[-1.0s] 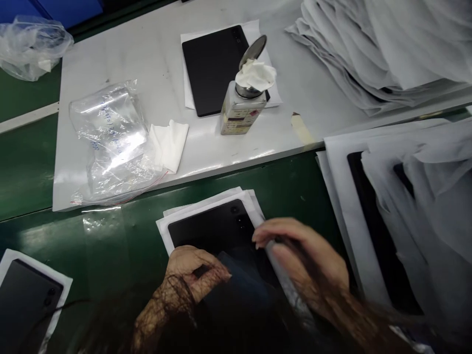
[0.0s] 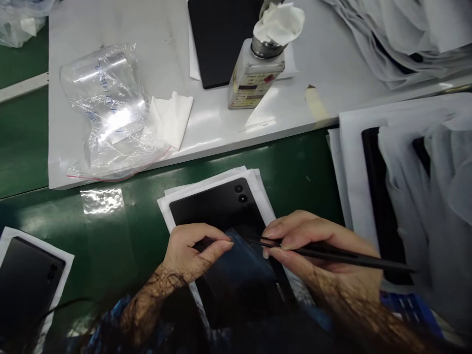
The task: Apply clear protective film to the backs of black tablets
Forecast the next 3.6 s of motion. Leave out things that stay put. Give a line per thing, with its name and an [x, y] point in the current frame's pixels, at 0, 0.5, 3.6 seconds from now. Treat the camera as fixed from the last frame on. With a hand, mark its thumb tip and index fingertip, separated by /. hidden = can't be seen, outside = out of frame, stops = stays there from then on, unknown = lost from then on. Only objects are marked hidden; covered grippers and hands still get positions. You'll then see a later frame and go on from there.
black tweezers: [332, 256] [327, 260] [239, 190]
clear film sheet: [246, 263] [246, 261] [230, 267]
black tablet with white foam sheet: [227, 252] [227, 252] [221, 238]
left hand: [232, 240]/[230, 243] [230, 239]/[234, 248] [229, 238]/[218, 240]
right hand: [262, 246]/[276, 246] [255, 247]/[269, 251] [225, 171]/[223, 179]

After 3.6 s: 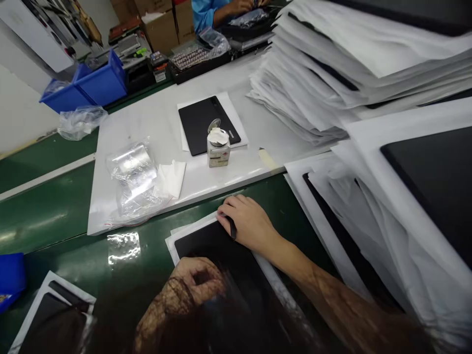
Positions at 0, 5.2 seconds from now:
black tweezers: [232, 227] [259, 229]
small crumpled white wipe: [218, 136] [235, 213]
black tablet with white foam sheet: [229, 280] [428, 215]
right hand: [219, 211]/[219, 219] [237, 211]/[235, 217]

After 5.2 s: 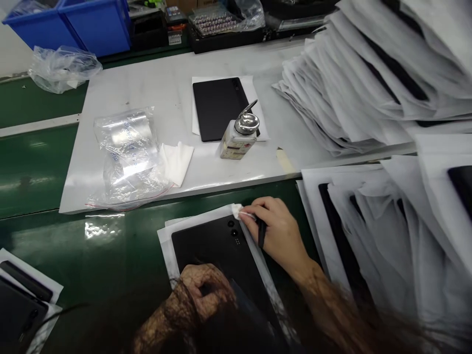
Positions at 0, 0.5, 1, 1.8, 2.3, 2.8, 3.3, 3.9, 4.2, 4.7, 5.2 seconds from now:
black tweezers: [261, 231] [275, 129] [316, 270] [299, 288] [274, 232] [271, 230] [271, 230] [290, 266] [291, 268] [302, 263] [280, 239]
small crumpled white wipe: [237, 210] [249, 113] [253, 119] stops
right hand: [240, 208]/[235, 214] [249, 110]/[250, 113] [277, 222]/[257, 223] [244, 274]/[253, 286] [243, 218]/[255, 227] [242, 219]/[252, 228] [240, 219]/[252, 229] [255, 268]/[266, 277] [251, 271]/[264, 276] [258, 252]/[273, 262] [246, 230]/[256, 237]

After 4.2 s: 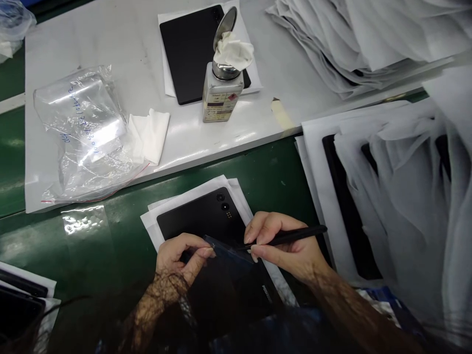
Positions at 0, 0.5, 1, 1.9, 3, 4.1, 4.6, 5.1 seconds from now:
black tweezers: [286, 237] [300, 230] [275, 206] [275, 208] [257, 233] [257, 214] [236, 198] [223, 188]
clear film sheet: [227, 265] [226, 264] [226, 264] [227, 264] [229, 264] hidden [222, 264] [206, 253]
right hand: [242, 245]/[257, 248] [250, 224]/[267, 232] [237, 202]/[249, 208] [236, 202]/[251, 210] [242, 210]/[216, 214] [233, 191]/[215, 187] [207, 190]/[204, 172] [208, 177]/[207, 182]

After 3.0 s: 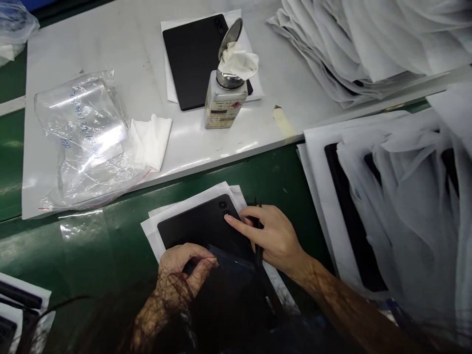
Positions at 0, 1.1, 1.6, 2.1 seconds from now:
black tweezers: [259, 241] [259, 222] [237, 205] [224, 194]
clear film sheet: [230, 273] hidden [223, 273] [206, 263]
right hand: [243, 217]/[217, 221] [234, 197]/[216, 193] [208, 195]/[205, 177] [209, 182]/[208, 188]

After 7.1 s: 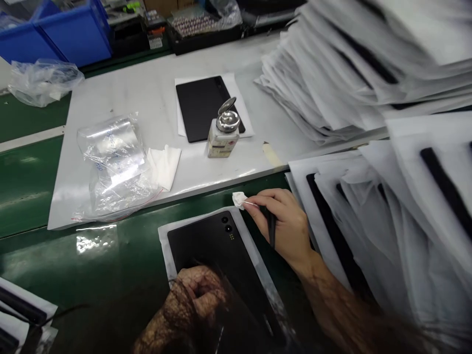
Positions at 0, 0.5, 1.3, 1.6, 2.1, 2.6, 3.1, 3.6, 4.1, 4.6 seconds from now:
black tweezers: [271, 227] [244, 134] [296, 281] [298, 285] [301, 292] [270, 222] [264, 225] [264, 225] [296, 269] [299, 283]
small crumpled white wipe: [239, 200] [223, 119] [230, 119] stops
right hand: [245, 198]/[239, 204] [220, 102]/[227, 113] [249, 278]/[255, 281] [251, 282]/[258, 287] [251, 286]/[261, 297] [235, 214]/[250, 221] [230, 216]/[243, 223] [230, 215]/[242, 224] [258, 267]/[268, 273] [253, 283]/[268, 295]

